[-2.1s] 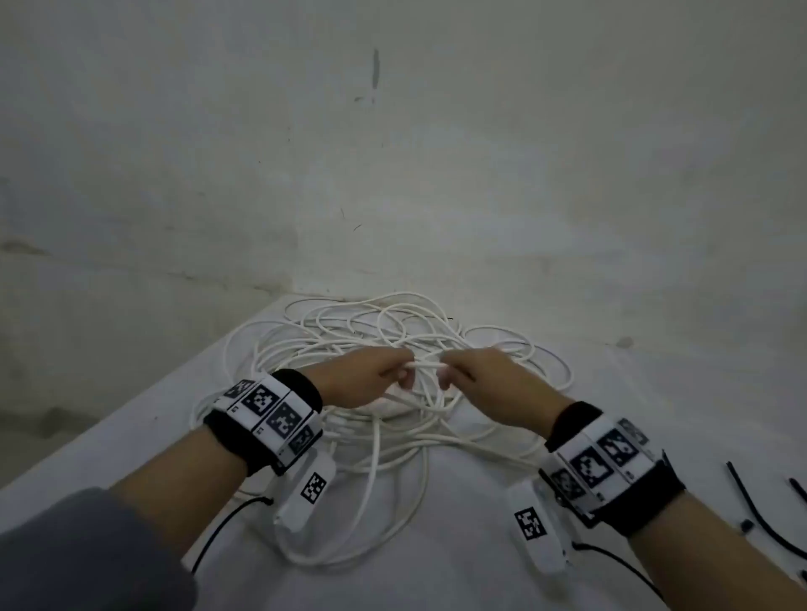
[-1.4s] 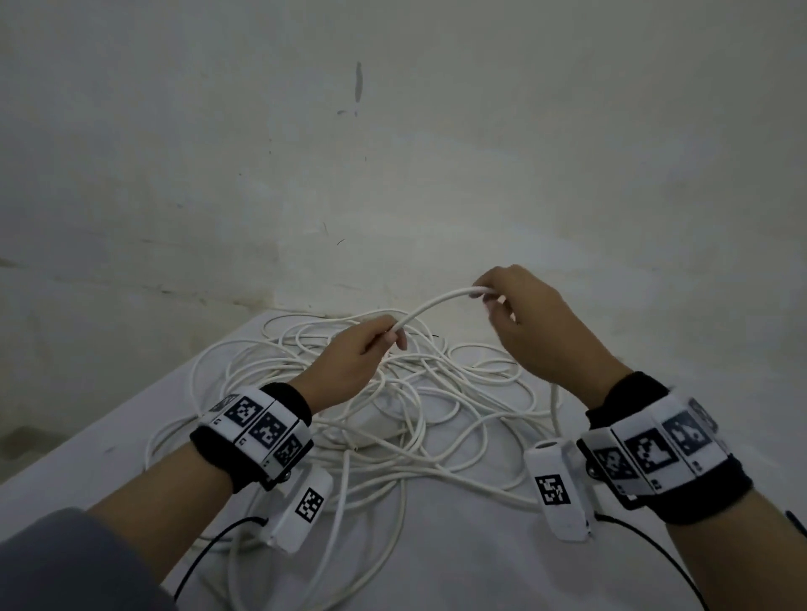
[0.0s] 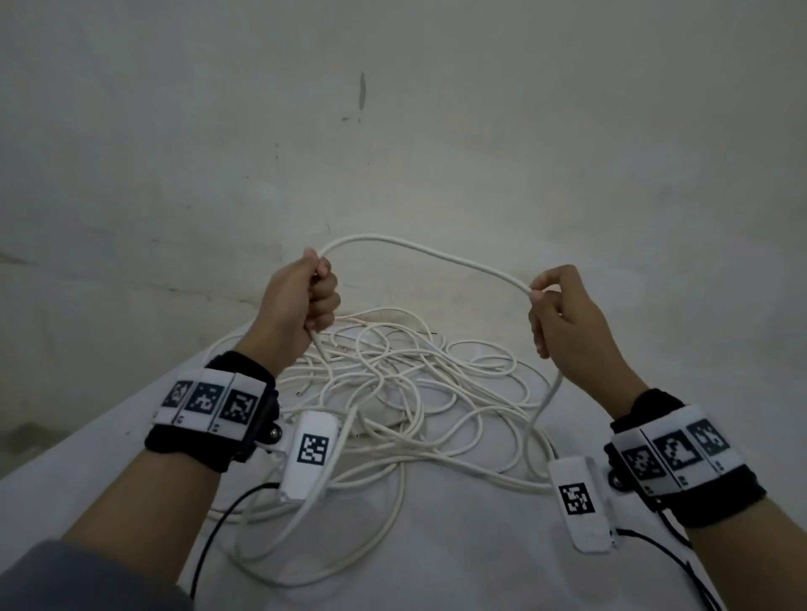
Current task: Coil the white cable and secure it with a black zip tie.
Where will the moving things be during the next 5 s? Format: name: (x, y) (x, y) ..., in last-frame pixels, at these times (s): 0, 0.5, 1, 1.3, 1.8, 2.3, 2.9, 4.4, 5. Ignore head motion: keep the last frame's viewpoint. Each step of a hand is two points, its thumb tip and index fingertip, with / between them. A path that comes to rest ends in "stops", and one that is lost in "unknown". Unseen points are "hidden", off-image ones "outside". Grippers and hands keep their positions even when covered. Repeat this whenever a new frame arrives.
white cable: (422, 249) (362, 279) (461, 323) (498, 335) (492, 323) (450, 299) (450, 311) (511, 349) (559, 332)
left hand: (311, 247)/(319, 273) (268, 228)/(280, 259) (441, 274)/(449, 316) (468, 275)/(480, 318) (457, 272)/(457, 310) (398, 267)/(411, 291) (419, 271)/(432, 298) (489, 298)/(481, 331) (525, 459)/(541, 428)
right hand: (534, 289)/(531, 293) (454, 380)/(430, 367) (453, 351)/(435, 355) (498, 292)/(495, 265) (514, 277)/(500, 300) (506, 343)/(494, 294) (462, 372)/(469, 370) (530, 307)/(532, 344) (606, 291)/(606, 332)

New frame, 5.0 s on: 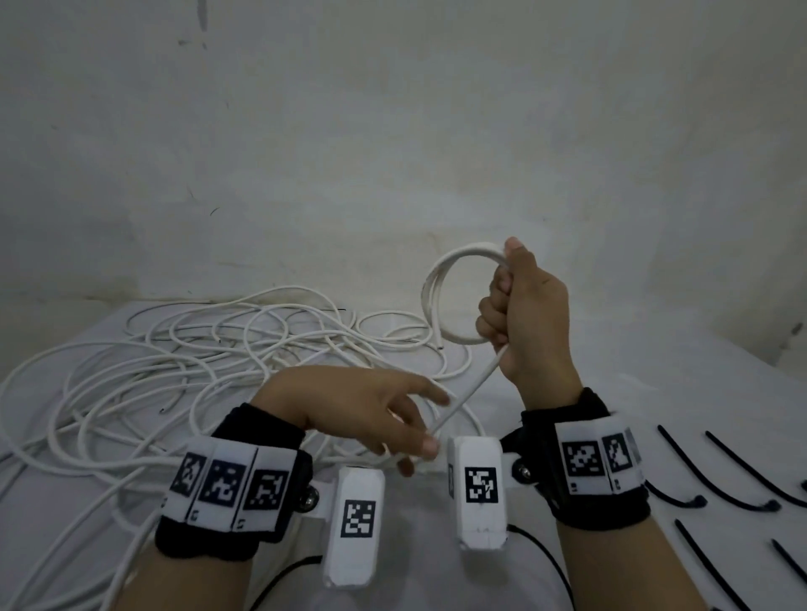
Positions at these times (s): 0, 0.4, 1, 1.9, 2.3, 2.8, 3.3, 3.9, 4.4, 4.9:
white cable: (464, 296) (479, 297) (451, 307) (401, 321) (405, 331) (393, 320) (398, 318) (412, 317) (449, 296) (430, 305)
left hand: (436, 454)/(455, 409) (406, 381)/(429, 386) (385, 291)/(359, 265) (387, 278)/(403, 290) (389, 281)/(400, 298) (378, 261)/(385, 271) (374, 261)/(388, 279) (370, 267)/(397, 278) (371, 296)/(382, 331) (354, 284)/(369, 290)
right hand: (511, 242)/(514, 290) (529, 236)/(530, 284) (501, 262)/(500, 301) (438, 266)/(442, 313) (404, 294)/(409, 272) (410, 277)/(402, 296) (442, 270)/(431, 304) (465, 262)/(459, 307) (512, 267)/(493, 301) (497, 269)/(477, 304)

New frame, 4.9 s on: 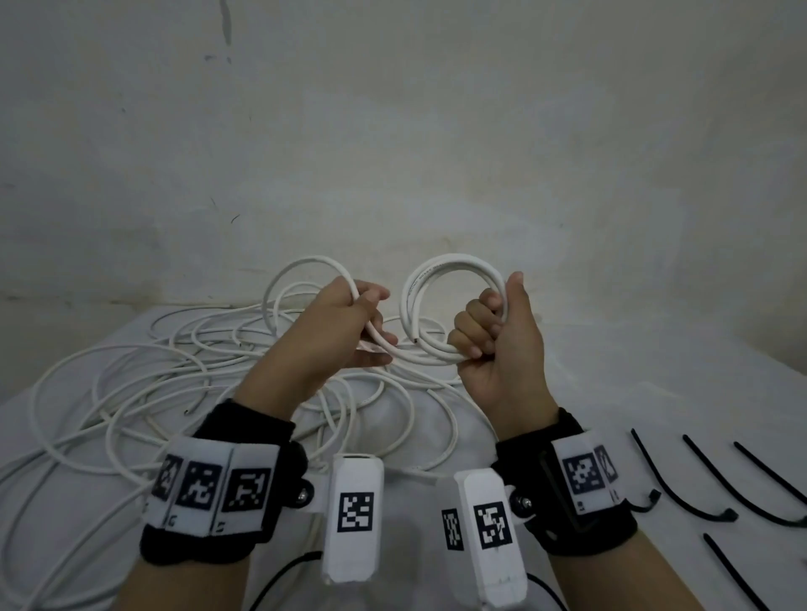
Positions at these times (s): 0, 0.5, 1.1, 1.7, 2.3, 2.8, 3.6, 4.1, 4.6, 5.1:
white cable: (449, 310) (416, 332) (407, 406) (407, 352) (391, 318) (369, 292) (333, 273) (359, 290) (407, 302) (426, 315)
left hand: (373, 289)/(388, 295) (382, 286)/(407, 304) (409, 341)/(409, 360) (411, 297)/(395, 325) (364, 240)/(349, 285) (313, 217)/(309, 268) (260, 206)/(262, 256) (305, 226)/(303, 269) (352, 247)/(353, 288) (379, 254)/(380, 311)
right hand: (516, 274)/(496, 308) (463, 275)/(462, 322) (399, 332)/(379, 316) (419, 307)/(438, 322) (451, 293)/(443, 326) (440, 298)/(438, 304) (401, 289)/(395, 289) (425, 267)/(410, 259) (457, 269)/(440, 278) (485, 249)/(451, 298)

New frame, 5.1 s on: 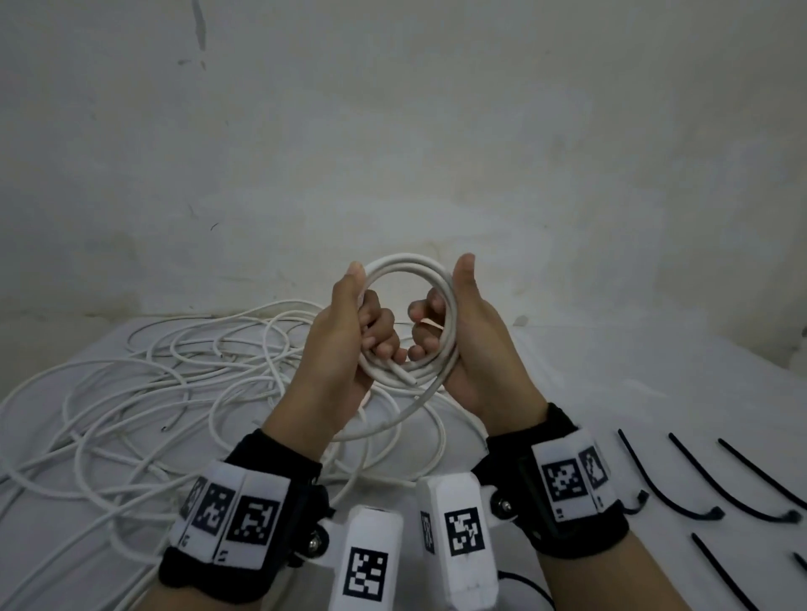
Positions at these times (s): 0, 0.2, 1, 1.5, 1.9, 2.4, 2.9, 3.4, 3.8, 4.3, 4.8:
white cable: (407, 322) (413, 329) (461, 301) (411, 317) (398, 322) (413, 318) (401, 316) (401, 308) (407, 320) (404, 333) (431, 332)
left hand: (357, 261)/(360, 320) (364, 266)/(372, 330) (339, 304)/(336, 296) (359, 307)/(378, 291) (358, 295)/(367, 273) (352, 282)/(410, 305) (377, 288)/(399, 283) (369, 285)/(396, 277) (378, 284)/(408, 309) (365, 267)/(389, 308) (385, 276)/(421, 271)
right hand: (466, 254)/(433, 305) (458, 257)/(440, 305) (524, 262)/(506, 298) (476, 265)/(462, 306) (458, 273)/(445, 317) (478, 271)/(461, 313) (457, 263)/(435, 273) (435, 276)/(445, 281) (443, 265)/(459, 277) (446, 265)/(448, 285) (471, 274)/(472, 314)

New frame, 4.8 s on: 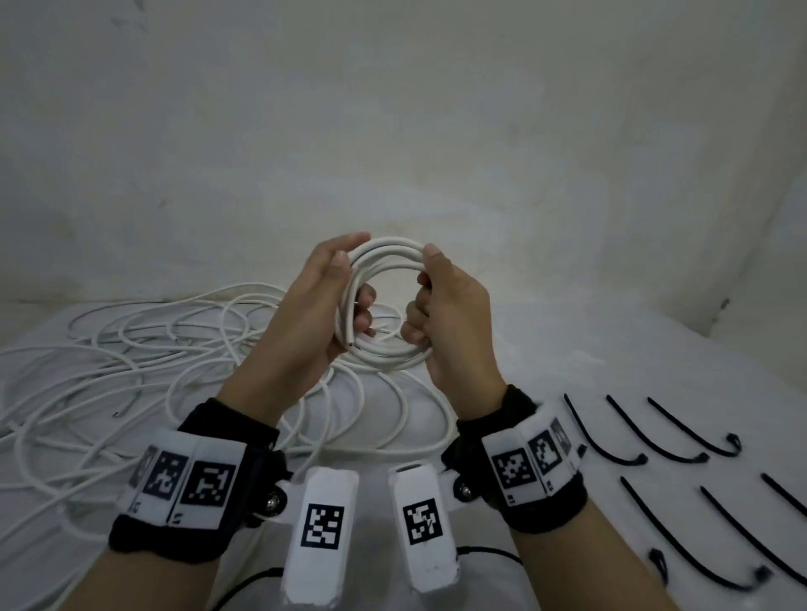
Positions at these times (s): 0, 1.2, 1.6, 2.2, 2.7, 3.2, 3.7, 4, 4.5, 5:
white cable: (388, 304) (421, 418) (386, 453) (406, 477) (392, 481) (394, 475) (400, 489) (396, 506) (395, 492) (400, 499)
black zip tie: hidden (552, 431) (445, 359) (417, 407) (407, 405) (386, 401) (388, 413) (396, 426) (403, 436) (421, 414)
left hand: (342, 250)/(377, 245) (398, 349)/(438, 350) (357, 385)/(396, 386) (395, 415)/(424, 410) (403, 424)/(413, 435) (381, 403)/(404, 430) (383, 408)/(404, 434) (398, 422)/(405, 453) (410, 423)/(405, 409) (416, 435)/(415, 431)
right hand: (425, 248)/(427, 285) (548, 433)/(546, 434) (432, 357)/(417, 359) (419, 386)/(404, 401) (411, 392)/(387, 393) (406, 397)/(410, 396) (399, 410)/(400, 404) (403, 410)/(398, 395) (403, 397)/(412, 405) (433, 363)/(441, 370)

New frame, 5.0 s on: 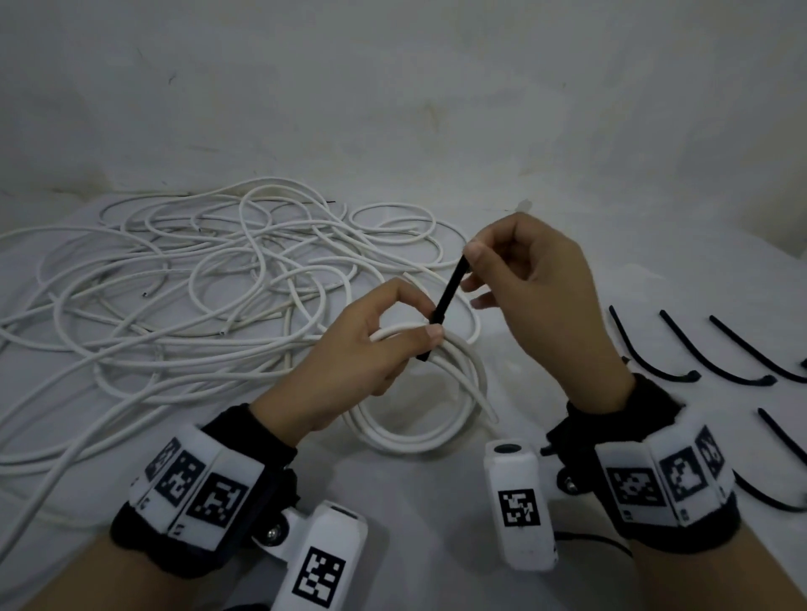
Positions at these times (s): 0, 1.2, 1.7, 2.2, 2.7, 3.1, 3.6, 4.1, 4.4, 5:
white cable: (415, 387) (424, 331) (393, 307) (400, 316) (412, 297) (409, 309) (417, 341) (405, 308) (409, 300) (471, 242)
black zip tie: (444, 302) (381, 242) (345, 222) (353, 224) (363, 209) (377, 215) (418, 246) (380, 210) (370, 211) (434, 164)
left hand: (437, 324)/(436, 320) (382, 267)/(412, 263) (345, 242)/(367, 235) (341, 241)/(381, 237) (323, 243)/(386, 310) (350, 249)/(365, 303) (393, 276)/(385, 328) (356, 249)/(363, 299) (354, 248)/(375, 292) (411, 191)/(441, 239)
right hand: (462, 245)/(470, 253) (444, 276)/(480, 293) (430, 277)/(440, 293) (429, 295)/(412, 261) (437, 279)/(429, 244) (434, 291)/(434, 257) (410, 245)/(425, 253) (430, 249)/(423, 269) (433, 283)/(431, 271) (505, 223)/(497, 216)

